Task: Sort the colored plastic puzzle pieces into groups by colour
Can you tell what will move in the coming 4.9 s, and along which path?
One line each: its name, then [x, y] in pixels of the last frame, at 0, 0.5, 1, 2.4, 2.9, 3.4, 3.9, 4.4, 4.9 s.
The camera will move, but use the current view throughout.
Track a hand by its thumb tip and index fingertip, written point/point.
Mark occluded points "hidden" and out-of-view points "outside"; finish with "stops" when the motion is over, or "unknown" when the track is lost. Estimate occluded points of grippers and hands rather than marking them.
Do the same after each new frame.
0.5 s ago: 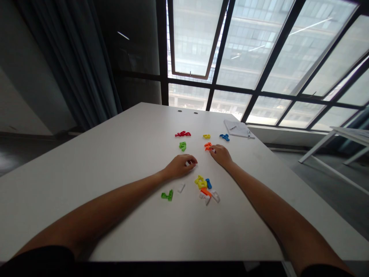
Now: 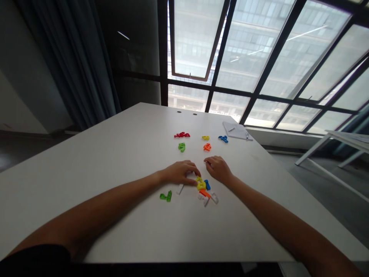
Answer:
blue puzzle piece: [208, 185] [208, 185] [206, 174] [199, 164] [199, 165] [225, 153] [224, 142] stops
yellow puzzle piece: [199, 181] [197, 183] [194, 188] stops
left hand: [197, 186]/[201, 179] [194, 189]/[197, 179] [197, 175]/[194, 175] [194, 168]/[194, 165] [194, 167]/[194, 164] [192, 166]/[194, 164] [191, 168]/[194, 169] [197, 188]/[201, 180] [191, 189]/[197, 184]
right hand: [208, 163]/[204, 162] [203, 171]/[198, 169] [205, 170]/[203, 171] [203, 166]/[202, 163] [202, 167]/[202, 164] [227, 154]/[227, 154] [226, 145]/[227, 141] [221, 152]/[220, 147] [206, 168]/[199, 157]

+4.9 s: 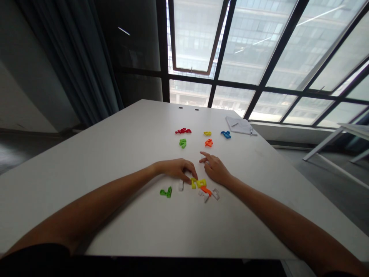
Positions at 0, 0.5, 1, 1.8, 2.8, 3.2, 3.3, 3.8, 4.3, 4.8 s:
yellow puzzle piece: [194, 182] [198, 162] [197, 159] [221, 143] [210, 134] stops
yellow puzzle piece: [202, 183] [202, 183] [202, 183] [202, 183] [202, 183] [202, 183] [202, 183] [198, 179] [196, 160] [199, 161]
left hand: [191, 185]/[197, 180] [198, 165]/[195, 160] [196, 165]/[193, 154] [192, 163]/[195, 154] [193, 167]/[199, 166] [195, 171]/[201, 168] [194, 167]/[200, 164] [191, 167]/[197, 163] [195, 164]/[195, 159] [196, 165]/[197, 160]
right hand: [207, 164]/[199, 153] [201, 165]/[200, 161] [203, 162]/[201, 160] [224, 146]/[223, 144] [220, 144]/[216, 137] [212, 170]/[207, 169] [209, 179]/[204, 175] [203, 182]/[198, 176] [202, 163]/[199, 159] [202, 165]/[200, 160]

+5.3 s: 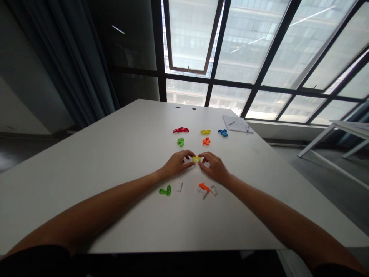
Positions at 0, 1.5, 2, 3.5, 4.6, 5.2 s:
yellow puzzle piece: [197, 159] [210, 133] stops
orange puzzle piece: [204, 187] [204, 187] [204, 187] [205, 187] [196, 165] [208, 144]
left hand: [194, 163]/[195, 158] [192, 160]/[195, 161] [192, 161]/[193, 167] [203, 185]/[207, 185] [193, 167]/[197, 158] [192, 166]/[196, 159]
right hand: [200, 163]/[198, 158] [214, 136]/[212, 133] [217, 145]/[215, 141] [208, 158]/[204, 158] [202, 166]/[198, 166] [210, 148]/[208, 146]

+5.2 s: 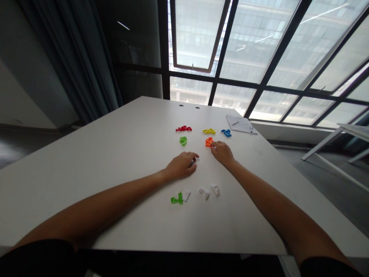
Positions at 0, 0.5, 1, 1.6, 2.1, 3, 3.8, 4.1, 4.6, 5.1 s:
white puzzle piece: [205, 193] [205, 193] [204, 196] [198, 157] [197, 156] [198, 153] [229, 145] stops
left hand: [195, 165]/[199, 158] [202, 179]/[203, 175] [201, 196]/[207, 188] [197, 158]/[195, 155] [196, 158]/[193, 154] [194, 156]/[194, 151] [192, 158]/[192, 162] [195, 160]/[193, 163] [200, 168]/[201, 168] [212, 192]/[218, 188]
right hand: [213, 148]/[211, 146] [214, 149]/[211, 146] [205, 156]/[202, 157] [202, 161]/[196, 152] [199, 160]/[198, 152] [201, 157]/[202, 150] [230, 146]/[231, 144] [229, 146]/[230, 141] [230, 147]/[230, 140] [212, 152]/[210, 151]

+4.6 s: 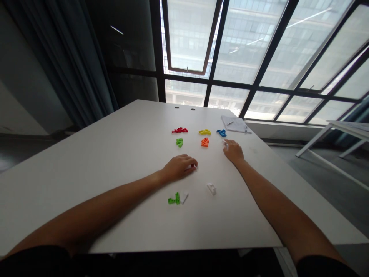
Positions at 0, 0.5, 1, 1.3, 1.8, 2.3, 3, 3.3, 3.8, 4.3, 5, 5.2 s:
white puzzle piece: [212, 189] [211, 189] [192, 164] [192, 159] [193, 158] [198, 154] [228, 146] [225, 146] stops
straight white puzzle piece: [184, 199] [184, 199] [184, 199] [184, 199] [184, 199] [184, 199] [184, 199] [184, 199] [184, 199] [181, 191] [192, 159] [192, 158]
left hand: [196, 168]/[197, 168] [208, 190]/[214, 186] [191, 167]/[193, 162] [190, 163]/[191, 158] [191, 160]/[190, 156] [190, 160]/[190, 155] [189, 161]/[190, 160] [188, 159]/[188, 161] [188, 159]/[188, 162] [188, 159]/[187, 162] [190, 160]/[190, 157] [190, 160]/[190, 158]
right hand: [226, 146]/[225, 140] [208, 152]/[206, 151] [199, 159]/[197, 156] [196, 164]/[193, 157] [197, 160]/[196, 156] [202, 155]/[201, 151] [229, 145]/[230, 141] [196, 169]/[196, 170] [190, 188]/[189, 189] [185, 192]/[182, 191] [196, 161]/[196, 159] [197, 160]/[195, 158]

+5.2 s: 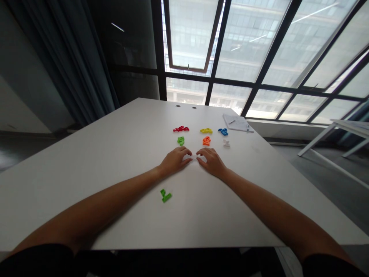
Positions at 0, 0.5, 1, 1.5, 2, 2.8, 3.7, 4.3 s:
straight white puzzle piece: [194, 157] [221, 150] [223, 148] [227, 146] stops
green puzzle piece: [166, 196] [166, 196] [166, 196] [167, 192] [182, 161] [173, 144] [175, 141] [175, 141]
left hand: [191, 159]/[192, 156] [189, 159]/[191, 155] [190, 160]/[191, 159] [176, 166]/[181, 164] [182, 163]/[182, 159] [173, 145]/[169, 145] [182, 167]/[185, 164] [184, 189]/[189, 163]
right hand: [198, 158]/[196, 157] [223, 150]/[222, 150] [223, 146]/[221, 144] [170, 198]/[170, 195] [186, 163]/[184, 165] [190, 160]/[184, 160] [201, 169]/[198, 153] unknown

